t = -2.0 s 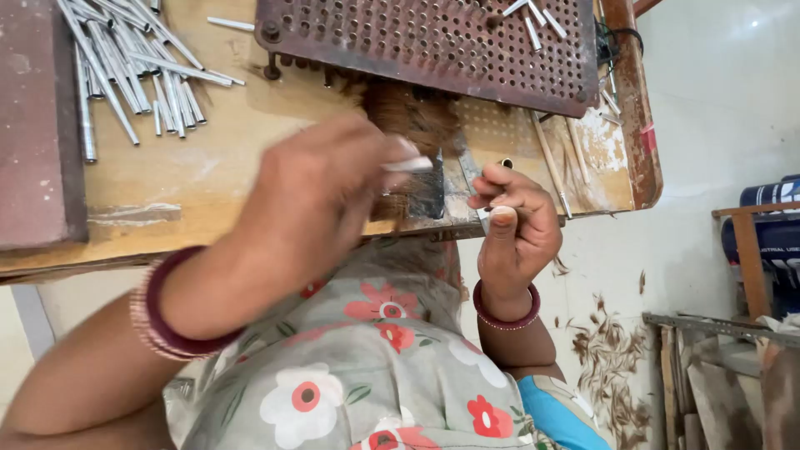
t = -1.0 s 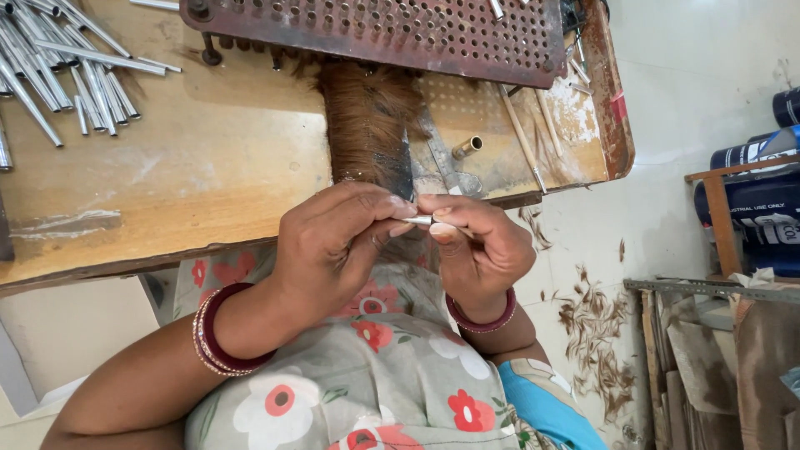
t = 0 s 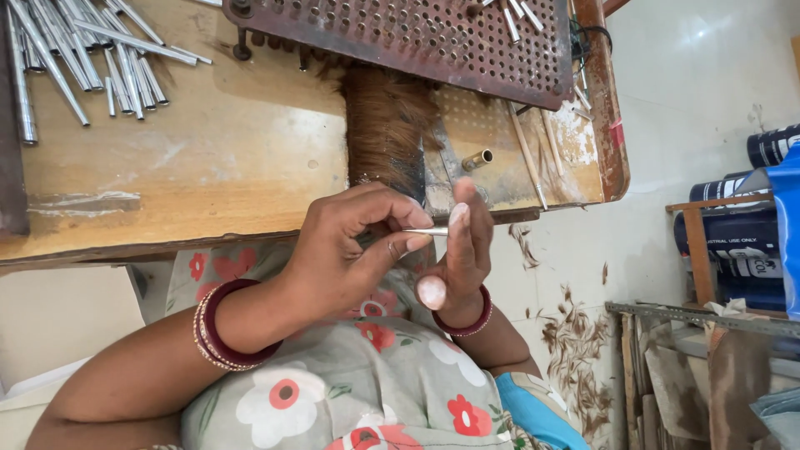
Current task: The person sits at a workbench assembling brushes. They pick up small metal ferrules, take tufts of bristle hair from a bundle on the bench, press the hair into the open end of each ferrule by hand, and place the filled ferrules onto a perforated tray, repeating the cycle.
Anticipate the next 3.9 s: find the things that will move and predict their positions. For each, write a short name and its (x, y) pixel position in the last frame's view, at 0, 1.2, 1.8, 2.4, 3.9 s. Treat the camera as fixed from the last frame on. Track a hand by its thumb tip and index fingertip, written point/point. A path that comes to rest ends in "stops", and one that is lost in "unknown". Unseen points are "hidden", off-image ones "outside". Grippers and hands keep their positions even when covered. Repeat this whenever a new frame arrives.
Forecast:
small silver ferrule: (426, 231) (369, 169) (372, 174) (432, 233) (446, 252)
tuft of brown bristles: (448, 231) hidden (349, 162) hidden (439, 240)
metal-tipped wooden stick: (526, 154) (446, 222) (502, 202) (522, 172) (522, 172)
left hand: (413, 240)/(416, 224) (364, 177)/(369, 167) (377, 184)/(376, 179) (430, 239)/(425, 212) (440, 265)/(439, 250)
right hand: (430, 288)/(462, 206) (466, 238)/(480, 231) (502, 223)/(510, 211) (436, 258)/(443, 233) (442, 274)/(465, 260)

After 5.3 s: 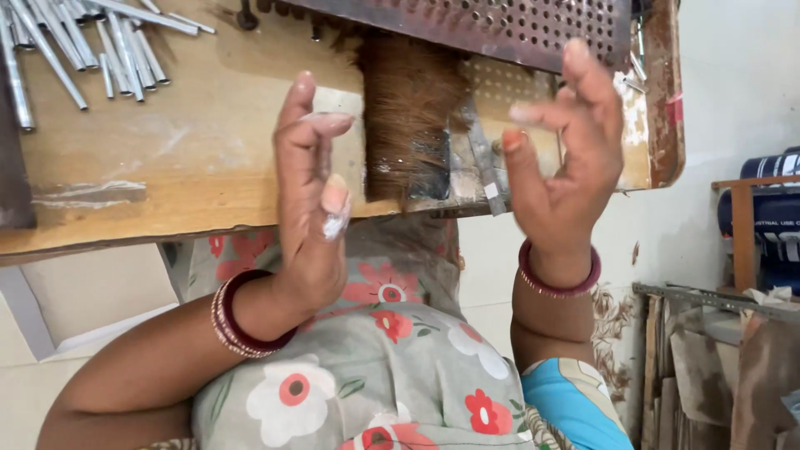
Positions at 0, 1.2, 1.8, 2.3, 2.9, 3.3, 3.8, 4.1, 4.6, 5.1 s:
tuft of brown bristles: hidden (451, 164) (471, 212) hidden hidden hidden hidden (527, 143) (539, 141) (509, 209)
left hand: (334, 193)/(338, 122) (389, 181)/(378, 160) (467, 215)/(451, 220) (513, 159)/(553, 79) (518, 196)/(575, 61) (407, 126)/(379, 78) (337, 104)/(327, 93) (339, 113)/(324, 100) (407, 149)/(397, 129) (497, 206)/(485, 209)
right hand: (506, 130)/(516, 116) (461, 172)/(470, 158) (475, 226)/(476, 205) (544, 147)/(544, 143) (485, 204)/(552, 120) (502, 150)/(528, 141) (502, 147)/(521, 148) (498, 148)/(518, 148) (565, 139)/(560, 138) (533, 217)/(520, 207)

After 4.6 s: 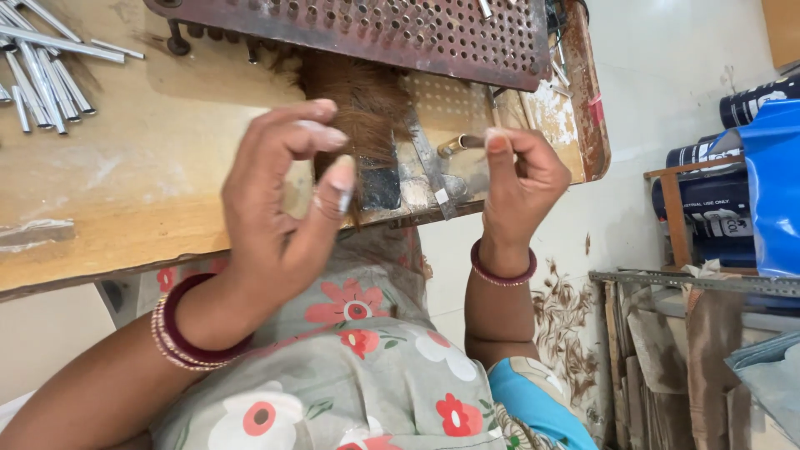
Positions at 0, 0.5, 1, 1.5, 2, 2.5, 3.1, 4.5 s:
small silver ferrule: hidden hidden hidden hidden hidden hidden (415, 225) (410, 240)
tuft of brown bristles: (475, 141) (451, 209) (422, 213) (414, 209) (472, 201) (485, 214) (440, 226) (438, 241)
left hand: (341, 164)/(329, 146) (438, 208)/(428, 213) (405, 210)/(397, 218) (401, 219)/(392, 225) outside (210, 32)/outside (383, 234)/(392, 217) (400, 248)/(393, 234)
right hand: (497, 137)/(494, 137) (474, 214)/(463, 206) (458, 214)/(480, 153) (416, 217)/(425, 206) (482, 212)/(487, 194) (498, 223)/(497, 205) (462, 229)/(452, 215) (441, 312)/(463, 213)

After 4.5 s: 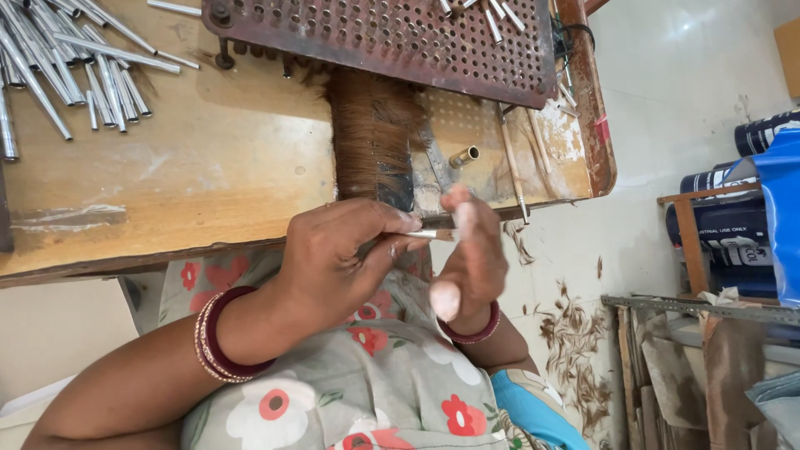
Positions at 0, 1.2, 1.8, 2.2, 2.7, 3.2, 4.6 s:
small silver ferrule: (419, 234) (370, 172) (366, 181) (414, 225) (424, 250) (420, 251) (461, 233)
tuft of brown bristles: (445, 235) hidden (345, 168) (409, 220) hidden hidden (454, 218)
metal-tipped wooden stick: (514, 165) (449, 238) (475, 212) (504, 152) stops
left hand: (409, 241)/(403, 227) (363, 175)/(367, 170) (369, 191)/(365, 194) (418, 239)/(406, 230) (400, 224)/(402, 225) (395, 218)/(399, 232) (407, 276)/(417, 252)
right hand: (447, 301)/(469, 209) (463, 243)/(479, 236) (469, 219)/(479, 209) (431, 261)/(434, 220) (425, 267)/(434, 246) (423, 270)/(432, 248) (469, 243)/(466, 234)

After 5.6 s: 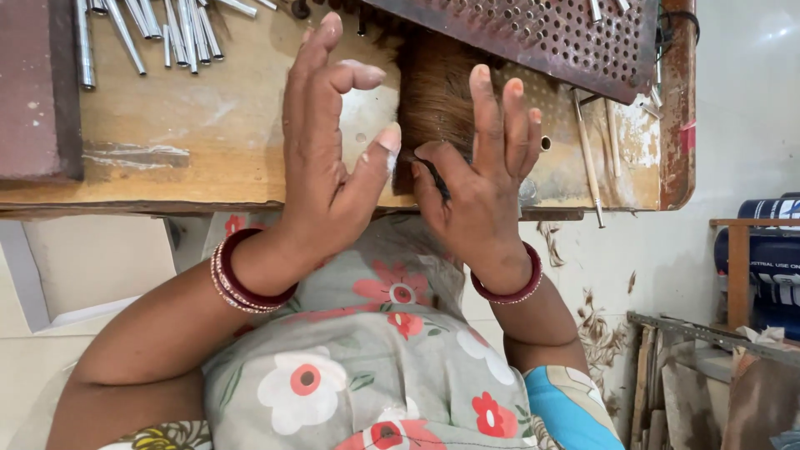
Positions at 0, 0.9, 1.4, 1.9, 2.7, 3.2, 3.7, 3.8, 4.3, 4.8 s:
tuft of brown bristles: hidden (472, 196) (501, 212) (524, 179) (555, 136) (552, 137) (550, 137) (549, 137) (546, 188) (538, 215)
left hand: (381, 128)/(363, 75) (449, 193)/(433, 172) (494, 217)/(470, 221) (528, 158)/(555, 105) (513, 141)/(550, 58) (392, 89)/(376, 78) (383, 102)/(365, 89) (387, 103)/(370, 89) (516, 174)/(516, 138) (525, 205)/(507, 210)
right hand: (419, 161)/(426, 155) (488, 203)/(498, 193) (505, 221)/(507, 210) (552, 154)/(549, 154) (544, 154)/(600, 119) (523, 141)/(545, 143) (531, 145)/(553, 133) (546, 130)/(557, 128) (586, 195)/(569, 188) (537, 230)/(536, 199)

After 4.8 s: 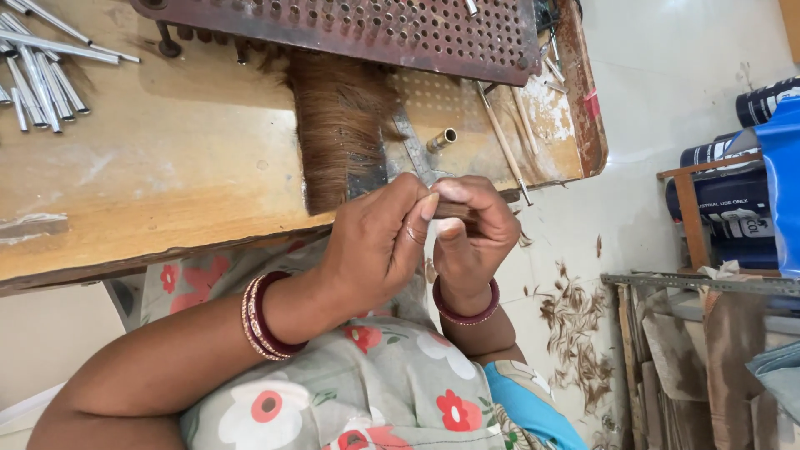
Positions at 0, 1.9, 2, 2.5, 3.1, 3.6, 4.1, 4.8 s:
small silver ferrule: hidden hidden (265, 38) (418, 222) (414, 227) (408, 225) (400, 230) (346, 169)
tuft of brown bristles: (450, 209) (460, 202) (452, 205) (440, 224) (433, 234) (431, 227) (418, 232) hidden
right hand: (451, 224)/(450, 193) (465, 211)/(469, 193) (460, 211)/(459, 193) (462, 226)/(450, 213) (421, 239)/(435, 221) (436, 257)/(456, 211) (427, 255)/(433, 219) (504, 149)/(515, 149)

